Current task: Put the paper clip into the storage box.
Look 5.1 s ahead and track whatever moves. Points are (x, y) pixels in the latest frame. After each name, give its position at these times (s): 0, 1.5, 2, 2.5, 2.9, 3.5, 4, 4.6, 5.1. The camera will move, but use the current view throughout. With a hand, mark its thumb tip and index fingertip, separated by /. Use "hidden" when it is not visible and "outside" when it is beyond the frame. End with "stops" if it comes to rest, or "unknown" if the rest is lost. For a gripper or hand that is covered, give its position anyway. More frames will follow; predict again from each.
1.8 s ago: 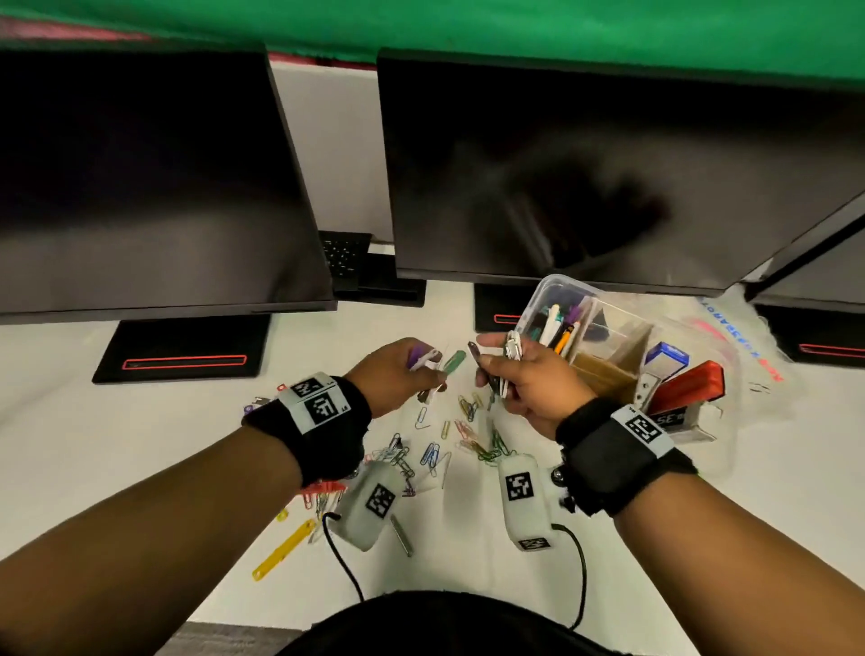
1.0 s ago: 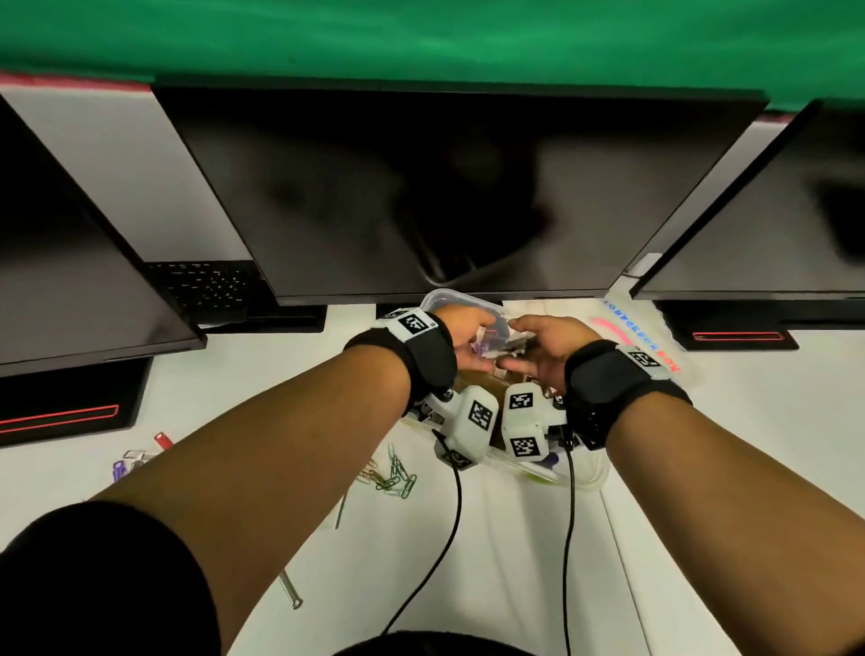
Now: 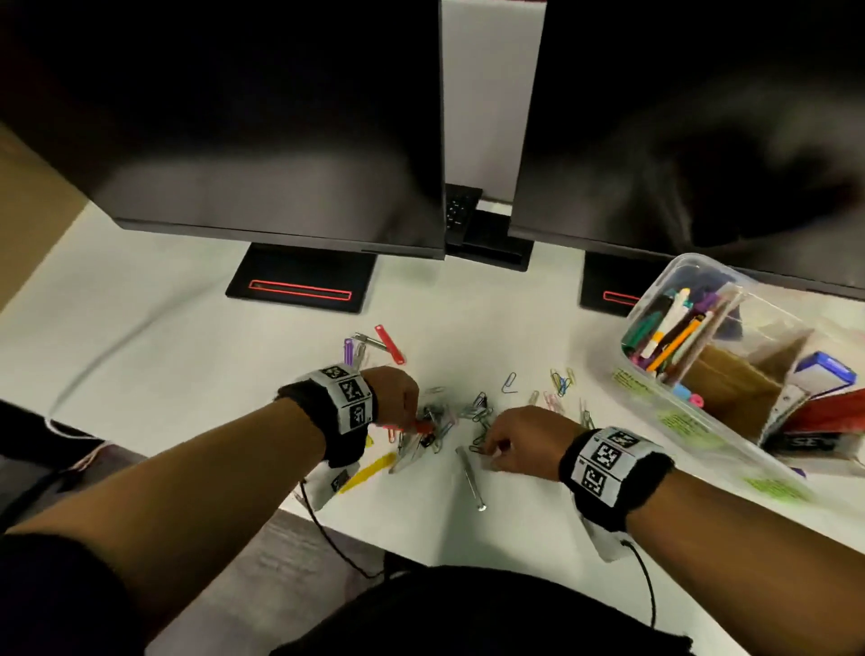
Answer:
red fastener strip: (389, 344) (389, 344) (389, 344) (394, 345) (375, 316) (395, 334) (567, 302) outside outside
purple fastener strip bundle: (350, 352) hidden hidden (358, 356) (332, 355) (352, 354) (512, 311) (695, 354) (783, 339)
silver metal fastener strip: (470, 477) hidden hidden hidden (375, 343) (452, 333) (534, 322) hidden hidden
left hand: (423, 424)/(403, 418) (369, 352)/(338, 346) (406, 365)/(402, 360) (359, 334)/(351, 353) (327, 336)/(324, 349) (352, 342)/(358, 352) (508, 295)/(524, 303) (705, 337)/(718, 349) (819, 309)/(838, 327)
right hand: (489, 458)/(486, 452) (499, 448)/(502, 450) (496, 375)/(480, 367) (414, 355)/(419, 343) (397, 332)/(395, 321) (407, 345)/(414, 342) (552, 323)/(544, 316) (797, 383)/(788, 398) (795, 341)/(789, 360)

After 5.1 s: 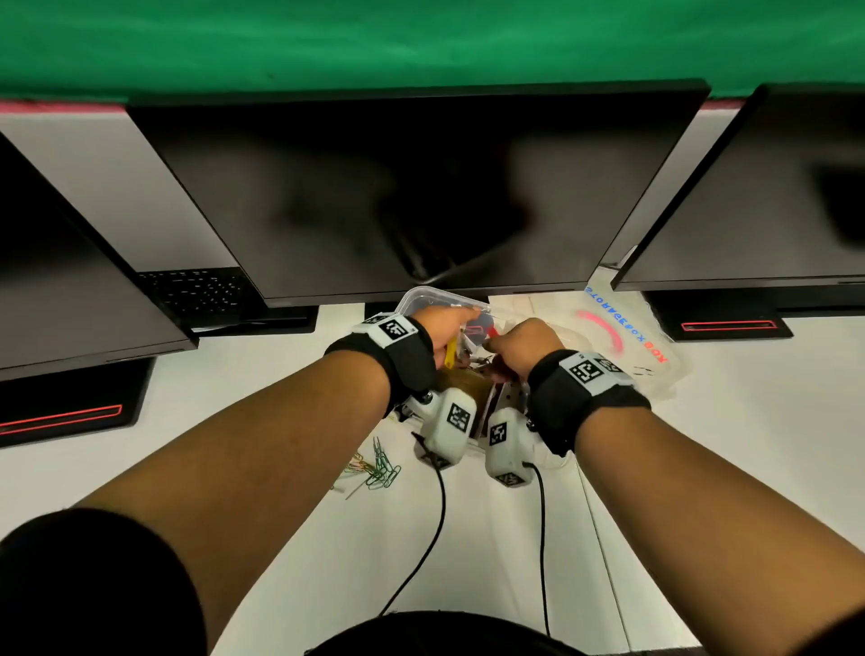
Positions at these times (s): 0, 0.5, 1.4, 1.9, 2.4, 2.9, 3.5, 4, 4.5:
yellow fastener strip: hidden hidden (87, 545) (138, 514) (155, 485) (177, 462) (327, 361) hidden hidden
red fastener strip: (248, 498) (248, 498) (248, 498) (238, 498) (237, 499) (277, 450) (435, 350) hidden hidden
left hand: (478, 314)/(489, 325) (363, 346)/(370, 350) (130, 530)/(103, 544) (137, 511)/(146, 505) (180, 493)/(179, 484) (192, 469)/(199, 464) (355, 367)/(361, 366) (469, 315)/(474, 314) (341, 343)/(348, 338)
right hand: (486, 341)/(490, 356) (399, 355)/(396, 363) (228, 595)/(223, 581) (226, 492)/(240, 489) (212, 502)/(229, 482) (251, 456)/(259, 468) (417, 361)/(401, 359) (472, 321)/(466, 320) (368, 367)/(360, 372)

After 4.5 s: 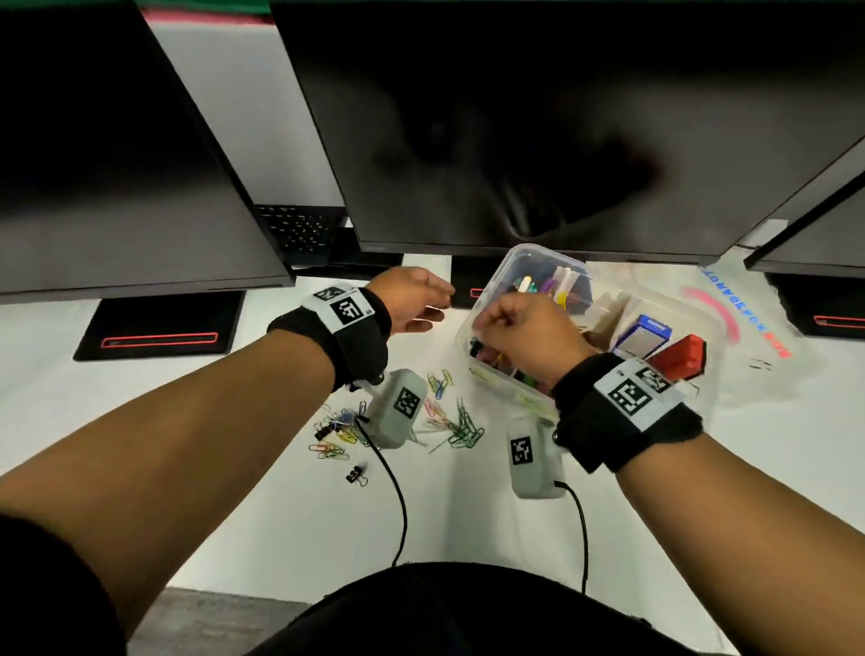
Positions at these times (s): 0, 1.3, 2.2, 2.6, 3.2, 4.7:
large bunch of paper clips: (341, 429) (341, 429) (416, 416) (419, 418) (417, 419) (410, 361)
left hand: (450, 297)/(460, 292) (385, 436)/(379, 395) (409, 448)/(397, 383) (414, 459)/(401, 387) (397, 464)/(383, 371) (404, 366)/(408, 358)
right hand: (482, 325)/(475, 330) (460, 420)/(461, 399) (457, 405)/(438, 385) (579, 293)/(573, 280) (417, 448)/(431, 389) (422, 368)/(418, 368)

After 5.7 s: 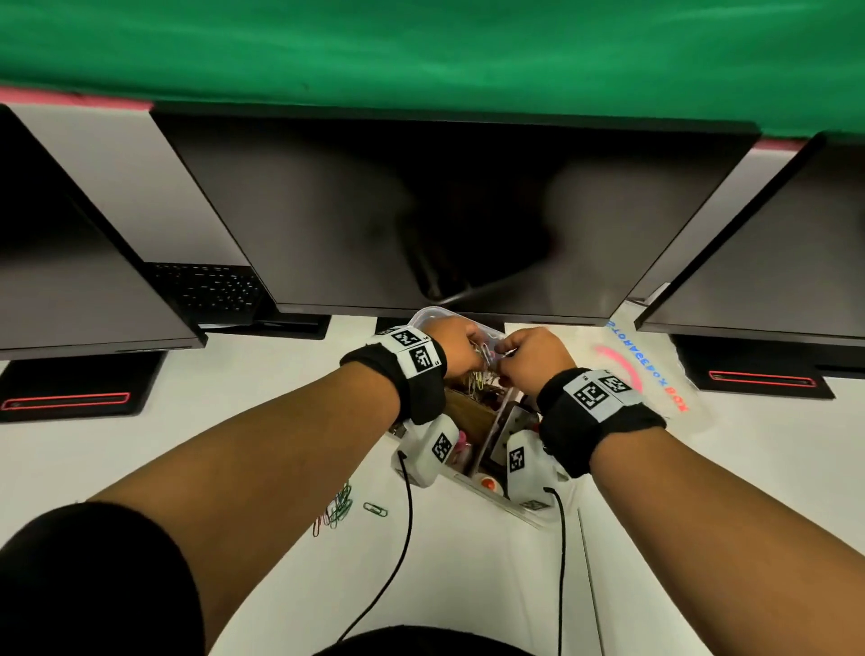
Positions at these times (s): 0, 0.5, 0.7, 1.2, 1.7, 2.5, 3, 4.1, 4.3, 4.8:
large bunch of paper clips: (485, 358) (480, 385) stops
small bunch of colored paper clips: (335, 507) (335, 507) (335, 507) (335, 507) (335, 507) (335, 507) (335, 507) (316, 469) (319, 471) (318, 484)
left hand: (487, 362)/(487, 344) (463, 335)/(478, 311) (436, 347)/(455, 330) (358, 391)/(367, 377) (355, 389)/(366, 377) (353, 388)/(368, 376) (349, 392)/(354, 378) (296, 514)/(290, 434) (313, 528)/(300, 430) (311, 485)/(319, 470)
right hand: (496, 362)/(493, 357) (490, 366)/(469, 359) (494, 373)/(471, 372) (404, 402)/(407, 407) (394, 417)/(402, 406) (429, 378)/(434, 385) (462, 366)/(471, 371) (317, 499)/(336, 465) (308, 501)/(332, 441) (319, 501)/(319, 474)

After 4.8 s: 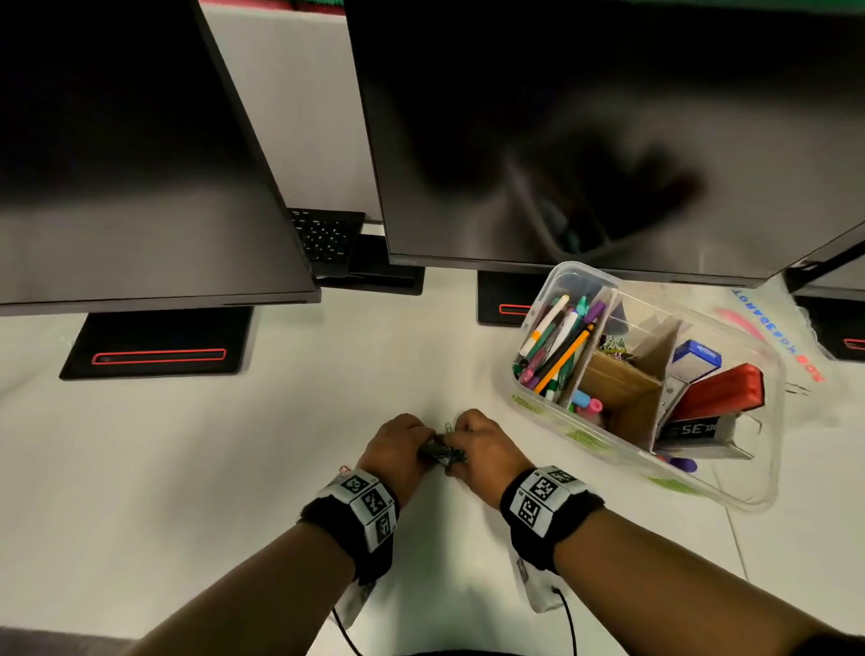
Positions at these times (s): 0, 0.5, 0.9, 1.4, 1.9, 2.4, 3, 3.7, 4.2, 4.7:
small bunch of colored paper clips: (441, 450) (455, 459) (499, 395) (663, 318) (645, 351) hidden hidden hidden hidden hidden
last few paper clips: hidden hidden (447, 464) (447, 464) (447, 464) (447, 464) (447, 464) (422, 449) (434, 458) (437, 463)
left hand: (438, 452)/(438, 435) (444, 451)/(447, 452) (488, 391)/(495, 386) (649, 332)/(647, 325) (633, 323)/(642, 304) (442, 388)/(443, 363) (413, 528)/(391, 451) (409, 458)/(413, 422) (428, 453)/(424, 448) (425, 457)/(428, 455)
right hand: (446, 468)/(438, 440) (473, 454)/(462, 455) (523, 385)/(506, 393) (678, 314)/(678, 323) (673, 319)/(650, 315) (491, 387)/(476, 381) (455, 467)/(458, 446) (418, 473)/(422, 440) (447, 450)/(442, 451) (444, 465)/(442, 462)

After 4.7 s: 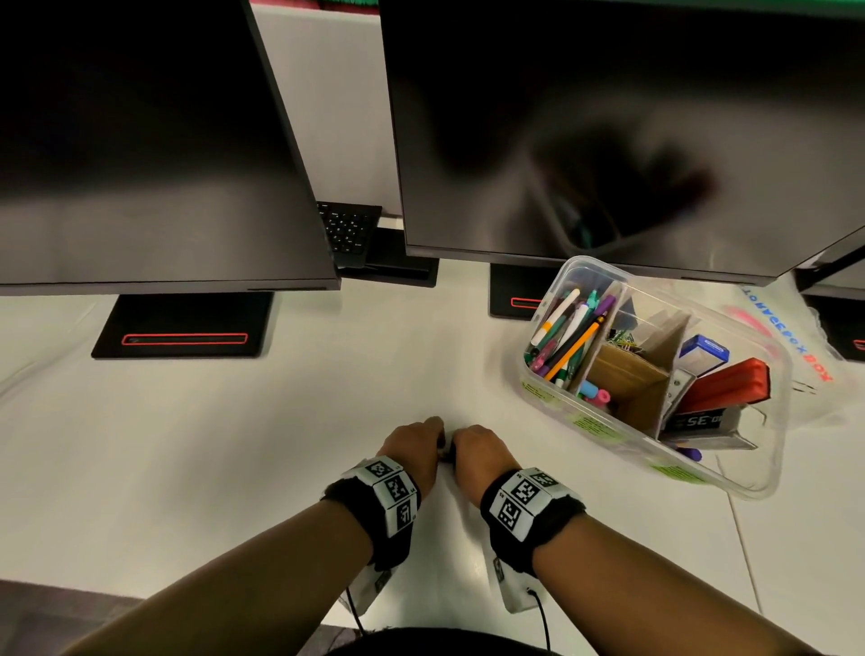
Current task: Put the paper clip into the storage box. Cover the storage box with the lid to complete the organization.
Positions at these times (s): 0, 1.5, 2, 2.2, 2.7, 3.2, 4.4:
clear plastic storage box: (653, 375) (653, 375) (639, 379) (606, 375) (577, 376) (574, 381) (564, 387)
clear lid with pink handle: (777, 341) (777, 341) (777, 341) (777, 341) (777, 341) (777, 341) (753, 374)
single paper clip: hidden (463, 482) (448, 471) (427, 377) hidden hidden hidden
left hand: (436, 441)/(438, 440) (455, 469)/(458, 471) (446, 463)/(442, 466) (421, 381)/(416, 381) (540, 331)/(540, 333) (527, 323)/(536, 311) (467, 396)/(467, 330)
right hand: (453, 450)/(452, 447) (580, 368)/(576, 360) (555, 416)/(539, 390) (528, 424)/(508, 406) (541, 434)/(516, 419) (725, 363)/(710, 357) (755, 418)/(736, 394)

